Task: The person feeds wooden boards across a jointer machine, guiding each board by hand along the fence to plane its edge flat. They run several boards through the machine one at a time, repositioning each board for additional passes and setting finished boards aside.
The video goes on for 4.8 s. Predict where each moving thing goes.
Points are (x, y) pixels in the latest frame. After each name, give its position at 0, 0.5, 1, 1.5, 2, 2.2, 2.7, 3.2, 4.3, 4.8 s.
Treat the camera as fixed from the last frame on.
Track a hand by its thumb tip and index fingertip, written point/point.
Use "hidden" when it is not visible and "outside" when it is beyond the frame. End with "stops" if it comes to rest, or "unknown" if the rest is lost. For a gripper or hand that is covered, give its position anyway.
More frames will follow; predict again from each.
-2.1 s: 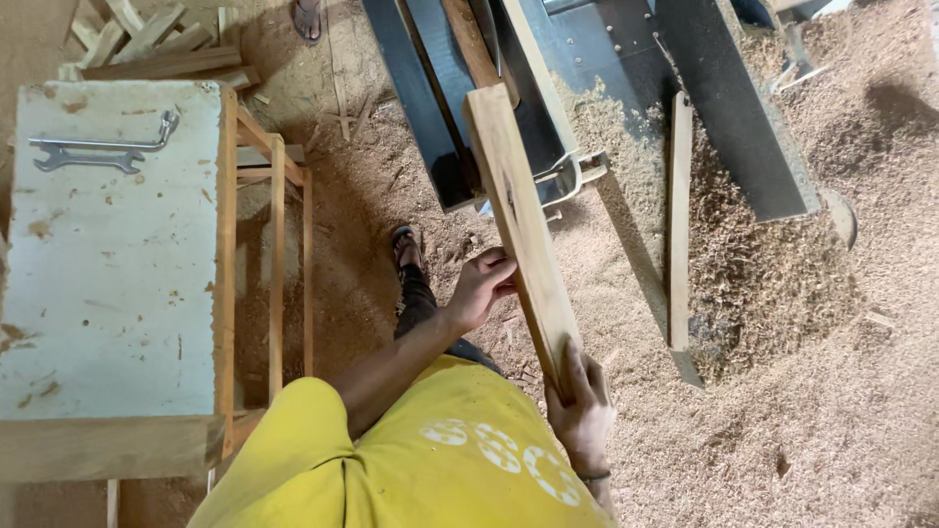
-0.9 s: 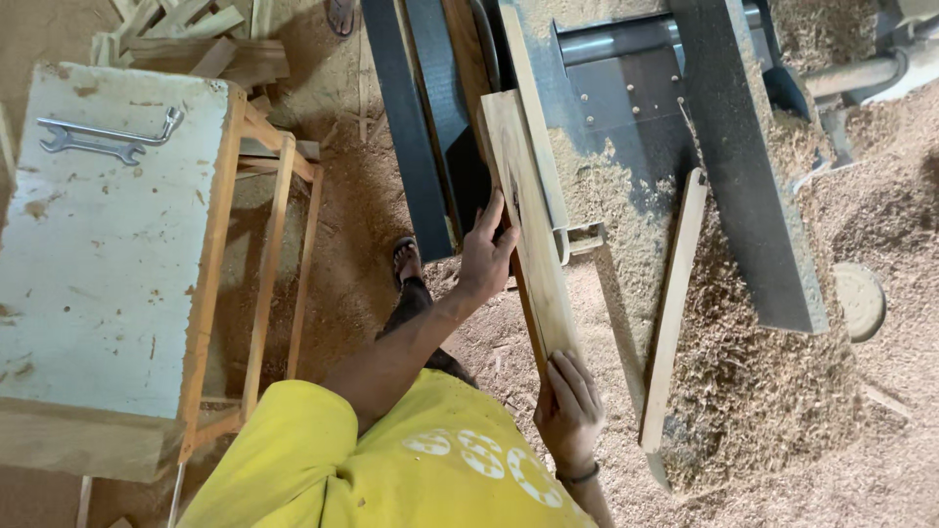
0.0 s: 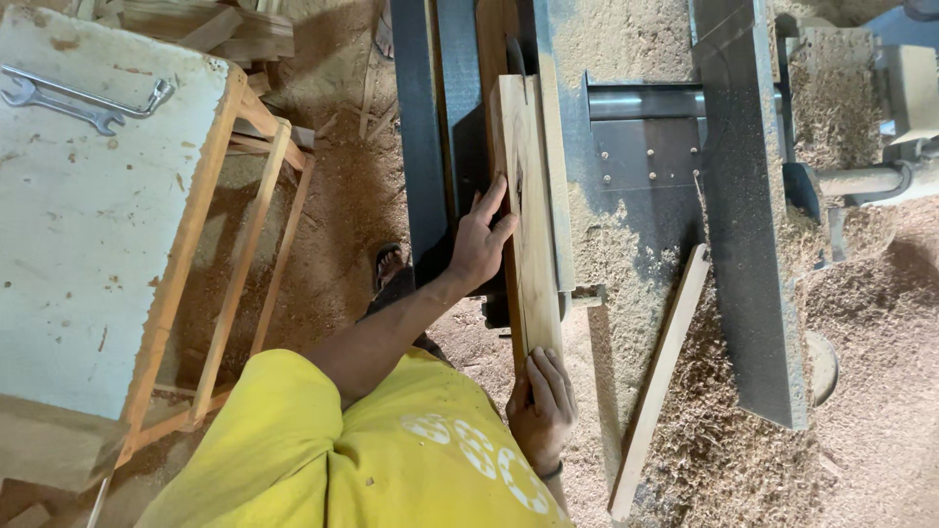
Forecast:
narrow wooden board with dark knot: (531, 223) (529, 171) (528, 125) (525, 89) (524, 129) (523, 137) (524, 138) (522, 123) (517, 69) outside
long thin wooden push stick: (660, 381) (660, 381) (660, 381) (660, 381) (660, 381) (663, 370) (548, 386) (562, 371) (547, 299) (551, 187)
left hand: (516, 216)/(500, 174) (513, 160)/(496, 123) (511, 113)/(496, 76) (511, 307)/(501, 221) (524, 284)/(508, 201) (526, 279)/(506, 193) (528, 260)/(508, 178) (525, 250)/(504, 163) (521, 160)/(508, 70) (497, 20)/outside
right hand: (530, 368)/(530, 358) (524, 310)/(524, 302) (523, 266)/(522, 259) (516, 228)/(517, 226) (585, 361)/(590, 320) (622, 504)/(661, 470) outside/(578, 522) (561, 517)/(574, 490) (543, 432)/(558, 400) (569, 303)/(575, 274)

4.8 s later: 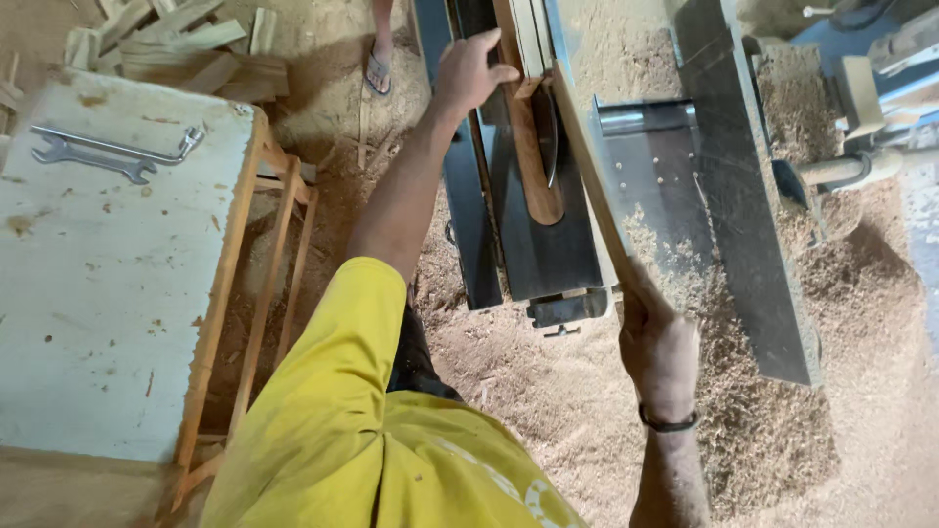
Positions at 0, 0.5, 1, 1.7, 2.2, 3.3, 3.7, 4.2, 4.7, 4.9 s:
narrow wooden board with dark knot: (522, 22) (466, 38) (466, 38) (487, 283) (585, 361) (577, 283) (573, 262) (566, 220) (564, 192) (561, 179)
long thin wooden push stick: (599, 198) (696, 337) (697, 353) stops
left hand: (534, 62)/(510, 7) (341, 270)/(324, 279) (373, 396)/(367, 386) (484, 324)/(500, 315) (594, 385)/(589, 376) (592, 306)/(564, 260) (586, 282)/(560, 236) (579, 242)/(554, 196) (589, 298)/(565, 254) (587, 283)/(565, 238)
right hand: (632, 293)/(632, 269) (673, 425)/(696, 406) (514, 362)/(530, 348) (518, 432)/(540, 408) (605, 517)/(635, 510) (608, 415)/(609, 405) (602, 391)/(603, 378) (596, 349)/(596, 335) (589, 322)/(591, 312) (585, 310)/(589, 298)

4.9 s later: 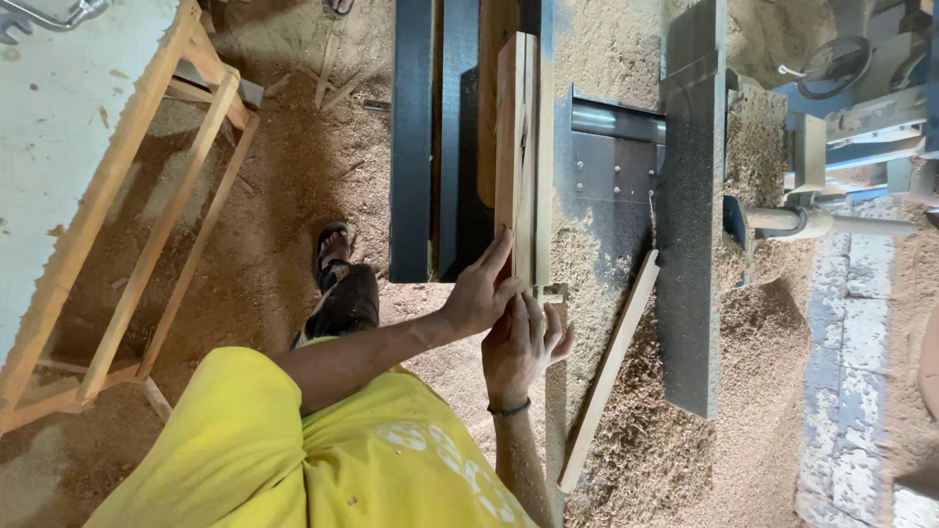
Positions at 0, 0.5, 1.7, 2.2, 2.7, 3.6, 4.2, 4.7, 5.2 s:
narrow wooden board with dark knot: (516, 164) (517, 118) (518, 118) (517, 133) (515, 124) (502, 60) outside hidden hidden
long thin wooden push stick: (609, 371) (609, 371) (609, 371) (565, 349) (526, 349) (526, 279) (595, 169) (616, 354) (609, 364)
left hand: (516, 279)/(504, 226) (518, 232)/(509, 179) (514, 254)/(513, 179) (516, 242)/(512, 177) (518, 220)/(502, 202) (441, 348)/(433, 350) (321, 285)/(321, 288) (131, 339)/(128, 348) outside
right hand: (509, 306)/(515, 294) (513, 260)/(515, 252) (549, 362)/(578, 324) (530, 478)/(546, 451) (512, 474)/(529, 446) (509, 400)/(527, 370) (588, 294)/(604, 266) (581, 437)/(596, 437) (378, 418)/(396, 395)

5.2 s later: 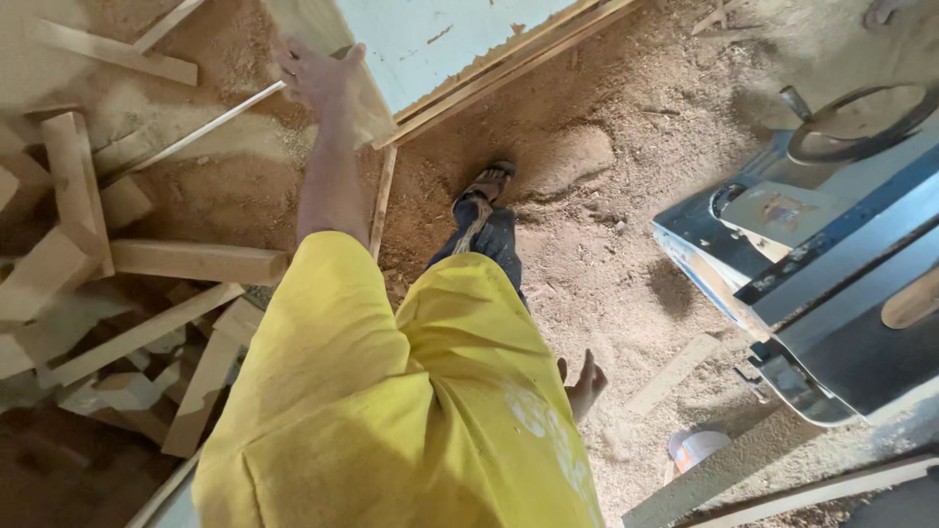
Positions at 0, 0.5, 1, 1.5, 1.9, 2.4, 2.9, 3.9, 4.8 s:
wide wooden board: (323, 44) outside (703, 73) (713, 381) (740, 399) (754, 371) (790, 376) (869, 340) outside
left hand: (366, 37)/(266, 17) outside (630, 123)/(671, 35) (782, 361)/(758, 337) (798, 383)/(822, 330) (809, 366)/(842, 325) (848, 372)/(869, 315) (912, 323)/outside outside
right hand: (574, 351)/(596, 347) (548, 308)/(584, 285) (605, 295)/(677, 296) (613, 511)/(606, 488) (650, 514)/(643, 496) (646, 474)/(647, 466) (703, 482)/(704, 482) (770, 439)/(768, 434) (847, 396)/(842, 385)

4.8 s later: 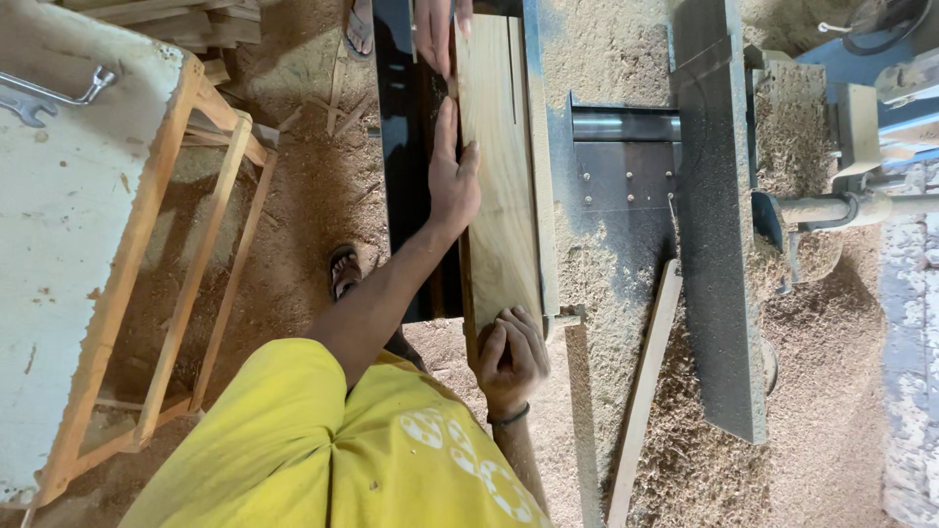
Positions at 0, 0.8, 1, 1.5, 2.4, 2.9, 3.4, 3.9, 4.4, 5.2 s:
long thin wooden push stick: (644, 393) (644, 393) (644, 393) (648, 382) (550, 383) (546, 354) (545, 325) (550, 263) (650, 306) (629, 386)
wide wooden board: (499, 183) (490, 124) (489, 119) (496, 146) (494, 148) (489, 111) (483, 88) (470, 26) outside outside
left hand: (474, 143)/(448, 98) (476, 245)/(459, 201) (480, 236)/(465, 195) (481, 207)/(456, 174) (484, 169)/(457, 138) (481, 144)/(458, 112) (479, 110)/(453, 76) (465, 20)/outside (196, 94)/(217, 86) (375, 215)/(379, 207)
right hand: (504, 326)/(501, 319) (506, 252)/(499, 253) (508, 243)/(499, 241) (599, 517)/(644, 475) outside/(557, 501) (540, 498)/(554, 465) (537, 467)/(551, 435) (550, 393)/(558, 362) (624, 417)/(650, 394) (407, 342)/(471, 324)

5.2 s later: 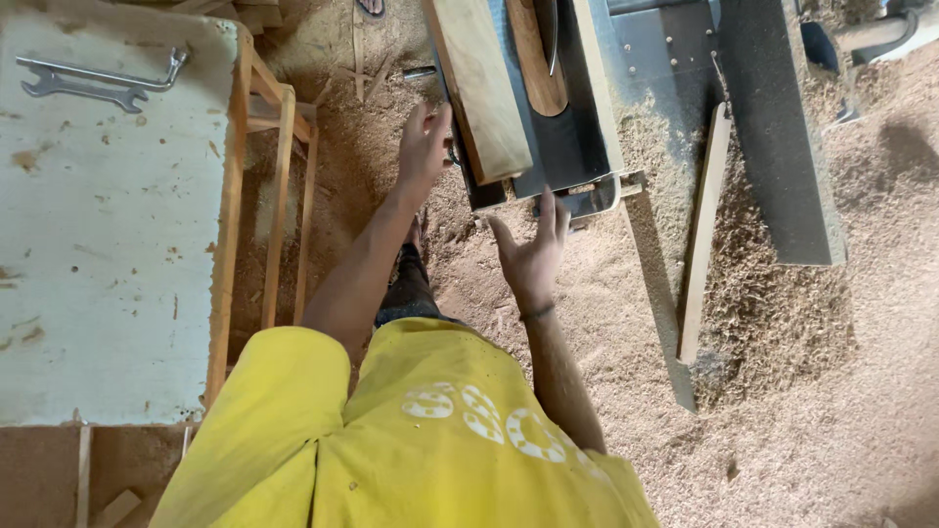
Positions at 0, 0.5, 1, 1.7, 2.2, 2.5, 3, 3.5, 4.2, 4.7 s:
wide wooden board: (477, 70) (489, 129) (555, 261) (584, 221) (579, 188) (576, 173) (570, 138) (562, 100) (549, 43) (542, 6)
left hand: (448, 105)/(444, 108) (474, 198)/(479, 221) (553, 270)/(546, 256) (568, 179)/(550, 145) (566, 167)/(538, 129) (559, 153)/(530, 116) (553, 119)/(527, 81) (543, 80)/(516, 48) (529, 18)/outside outside
right hand: (492, 222)/(549, 191) (507, 278)/(562, 244) (563, 403)/(608, 388) (589, 354)/(625, 337) (586, 327)/(595, 312) (586, 312)/(593, 297) (583, 279)/(587, 268) (576, 247)/(579, 237) (563, 192)/(566, 185) (559, 146)/(559, 143)

